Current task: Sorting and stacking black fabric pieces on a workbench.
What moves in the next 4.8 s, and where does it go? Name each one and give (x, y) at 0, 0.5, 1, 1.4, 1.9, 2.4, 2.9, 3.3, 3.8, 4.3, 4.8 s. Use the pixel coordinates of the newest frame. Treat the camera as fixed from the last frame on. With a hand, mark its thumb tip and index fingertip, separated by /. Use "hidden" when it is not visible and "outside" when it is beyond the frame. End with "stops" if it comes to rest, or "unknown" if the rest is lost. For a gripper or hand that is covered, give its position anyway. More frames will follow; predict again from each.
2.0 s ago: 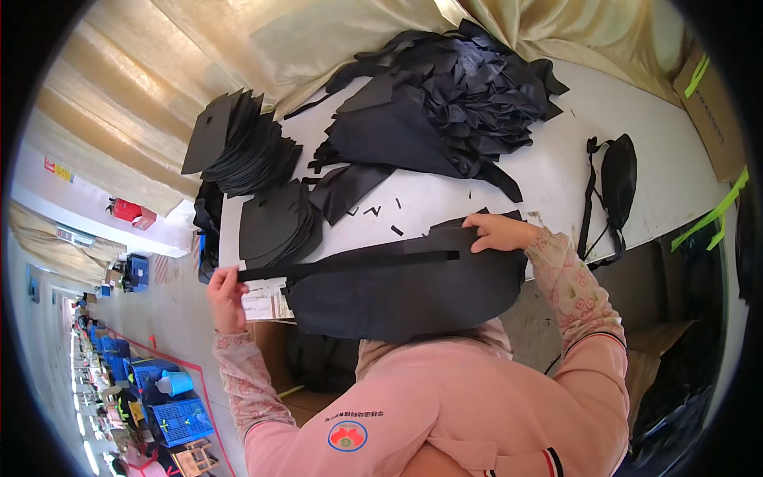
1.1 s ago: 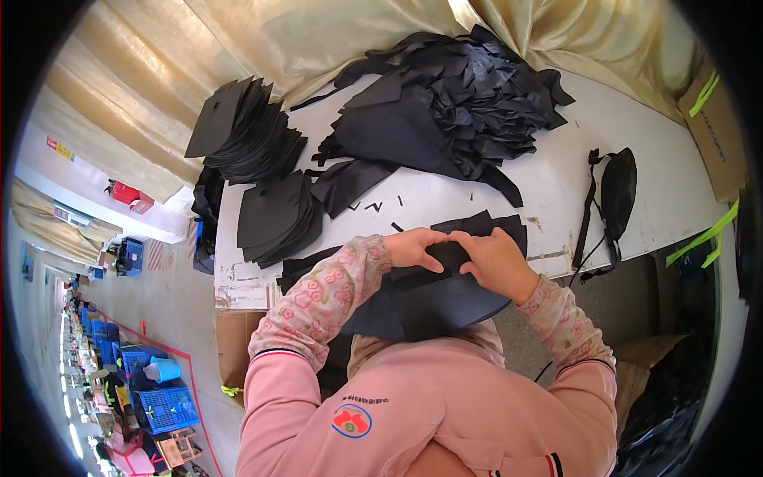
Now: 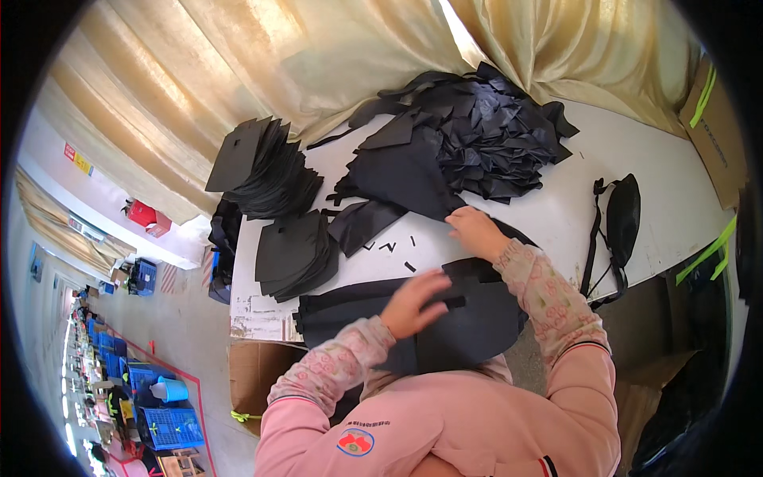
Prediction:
black fabric piece with strap: (411, 185) (417, 238) (428, 236) (444, 248) (428, 298) (388, 335) (395, 372) (398, 341) (382, 341) (372, 342) (378, 339)
left hand: (442, 313)/(448, 284) (402, 234)/(405, 220) (407, 236)/(397, 210) (400, 223)/(402, 210) (449, 282)/(450, 228) (327, 275)/(331, 260) (283, 344)/(280, 333) (301, 340)/(301, 330) (285, 352)/(287, 340) (310, 347)/(314, 336) (311, 324)/(308, 315)
right hand: (453, 239)/(452, 225) (445, 250)/(440, 226) (478, 203)/(473, 201) (465, 238)/(477, 229) (470, 265)/(481, 252) (506, 364)/(516, 343) (503, 343)/(511, 324) (482, 298)/(483, 286) (475, 302)/(477, 291) (482, 317)/(477, 309) (489, 310)/(487, 302)

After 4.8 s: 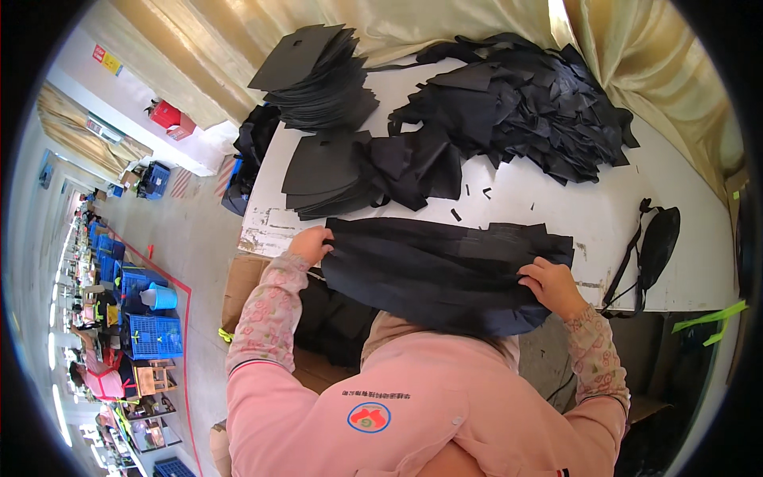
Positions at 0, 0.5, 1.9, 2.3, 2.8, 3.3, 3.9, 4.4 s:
black fabric piece with strap: (427, 284) (428, 286) (436, 279) (423, 297) (428, 279) (460, 293) (424, 270) (417, 273)
crumpled black fabric bunch: (414, 166) (414, 166) (414, 166) (414, 166) (426, 155) (530, 80) (521, 148) (521, 148)
left hand: (331, 251)/(330, 241) (304, 285)/(296, 283) (321, 235)/(317, 242) (410, 239)/(404, 237) (438, 195)/(420, 165) (542, 134)/(545, 119) (345, 187)/(336, 159) (338, 196)/(334, 178)
right hand: (525, 283)/(526, 275) (523, 273)/(525, 265) (498, 325)/(496, 285) (408, 265)/(399, 241) (431, 265)/(429, 263) (445, 266)/(442, 263) (465, 258)/(465, 259) (451, 263)/(446, 258)

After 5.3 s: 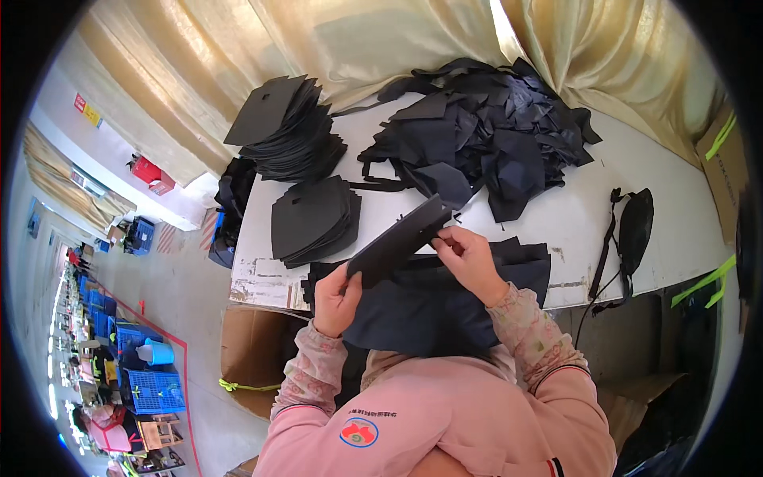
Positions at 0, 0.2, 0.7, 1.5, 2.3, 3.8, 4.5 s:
black fabric piece with strap: (417, 310) (422, 317) (481, 319) (397, 299) stops
black slotted panel: (399, 242) (424, 262) (440, 287) (506, 297) (507, 297) (541, 309) (541, 309)
black fabric piece with strap: hidden hidden hidden hidden hidden (508, 186) (485, 207)
left hand: (358, 274)/(364, 260) (367, 296)/(378, 278) (409, 269)/(412, 255) (287, 269)/(274, 257) (470, 295)/(485, 279) (467, 252)/(470, 239) (464, 207)/(470, 190)
right hand: (438, 244)/(440, 240) (440, 253)/(441, 246) (437, 251)/(423, 263) (503, 282)/(491, 255) (499, 293)/(490, 259) (508, 186)/(504, 178) (491, 265)/(472, 260)

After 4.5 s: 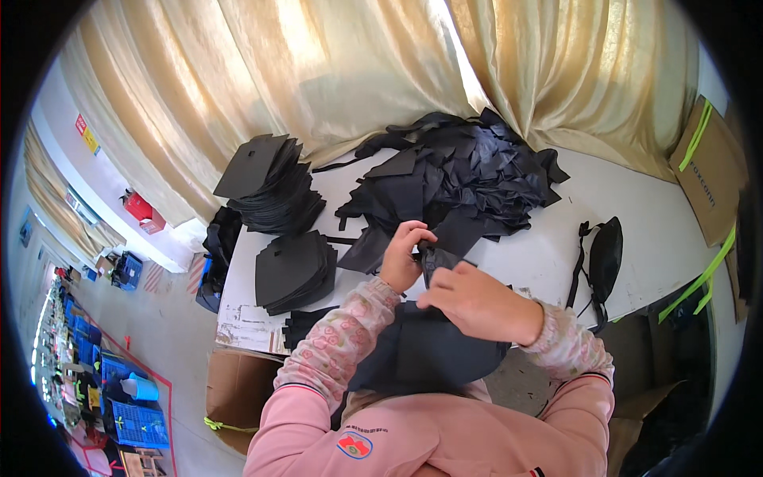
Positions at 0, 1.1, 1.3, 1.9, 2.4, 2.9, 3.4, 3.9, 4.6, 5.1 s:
black fabric piece with strap: (444, 256) (392, 372) (388, 355) (388, 346) (363, 343) (355, 345) (362, 341) (374, 371) (457, 341) (359, 319)
black slotted panel: (288, 268) (288, 268) (288, 268) (288, 268) (288, 268) (291, 264) (293, 245) (389, 313) (393, 340) (448, 345)
left hand: (428, 257)/(433, 241) (264, 360)/(255, 347) (292, 347)/(284, 334) (293, 342)/(297, 316) (330, 326)/(328, 313) (305, 298)/(293, 279) (267, 280)/(265, 261) (334, 359)/(348, 334) (331, 298)/(327, 291) (289, 308)/(281, 293)
right hand: (447, 309)/(428, 305) (512, 361)/(499, 359) (494, 331)/(486, 326) (455, 368)/(435, 335) (408, 346)/(394, 297) (393, 313)/(386, 314) (393, 287)/(394, 283) (388, 294)/(387, 286) (420, 309)/(404, 285) (465, 322)/(453, 298)

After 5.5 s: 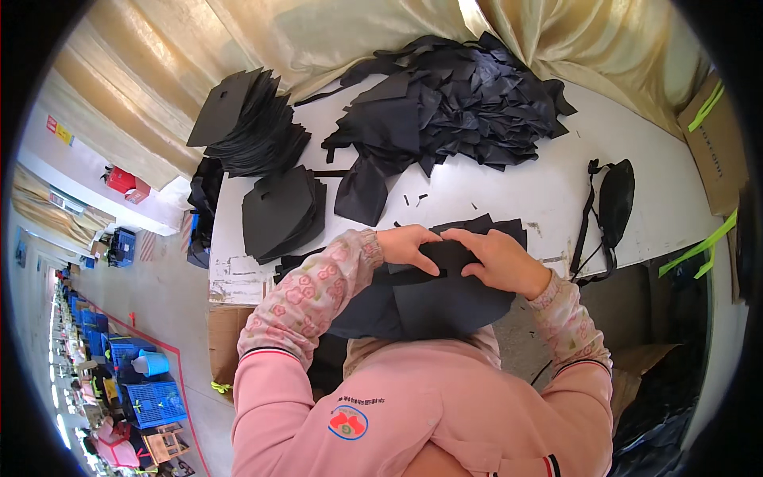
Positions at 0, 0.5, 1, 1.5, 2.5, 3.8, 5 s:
black slotted panel: (448, 291) (454, 289) (467, 275) (450, 270) stops
black fabric piece with strap: hidden hidden (389, 127) (386, 130) (387, 191) (393, 309) (390, 301)
left hand: (434, 275)/(445, 258) (441, 280)/(456, 264) (448, 300)/(465, 261) (446, 329)/(464, 286) (355, 181)/(347, 164) (287, 272)/(289, 258) (300, 290)/(293, 279)
right hand: (468, 276)/(449, 238) (474, 269)/(459, 240) (481, 248)/(478, 217) (416, 167)/(416, 153) (433, 211)/(429, 181) (499, 355)/(499, 340) (507, 315)/(506, 305)

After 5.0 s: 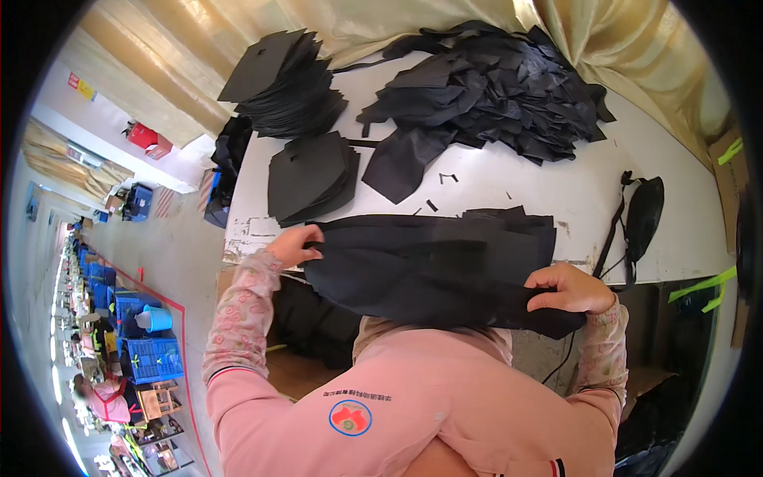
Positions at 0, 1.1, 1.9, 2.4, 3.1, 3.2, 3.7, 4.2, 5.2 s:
black fabric piece with strap: (417, 280) (418, 268) (399, 280) (394, 268) (410, 277) (410, 307) (493, 288) (380, 267) (397, 286)
black slotted panel: (306, 175) (306, 175) (306, 175) (309, 170) (409, 205) (429, 228) (418, 249) (483, 271) (476, 275)
left hand: (319, 258)/(313, 246) (311, 238)/(307, 223) (374, 196)/(359, 196) (320, 210)/(307, 184) (362, 262)/(372, 227) (371, 280)/(387, 238) (400, 223)/(404, 214) (250, 229)/(247, 228) (469, 257)/(486, 243)
right hand: (532, 311)/(531, 301) (497, 262)/(496, 226) (392, 234)/(384, 201) (423, 217)/(419, 226) (418, 197)/(417, 190) (422, 206)/(418, 196) (435, 239)/(422, 236) (507, 251)/(502, 223) (498, 260)/(500, 228)

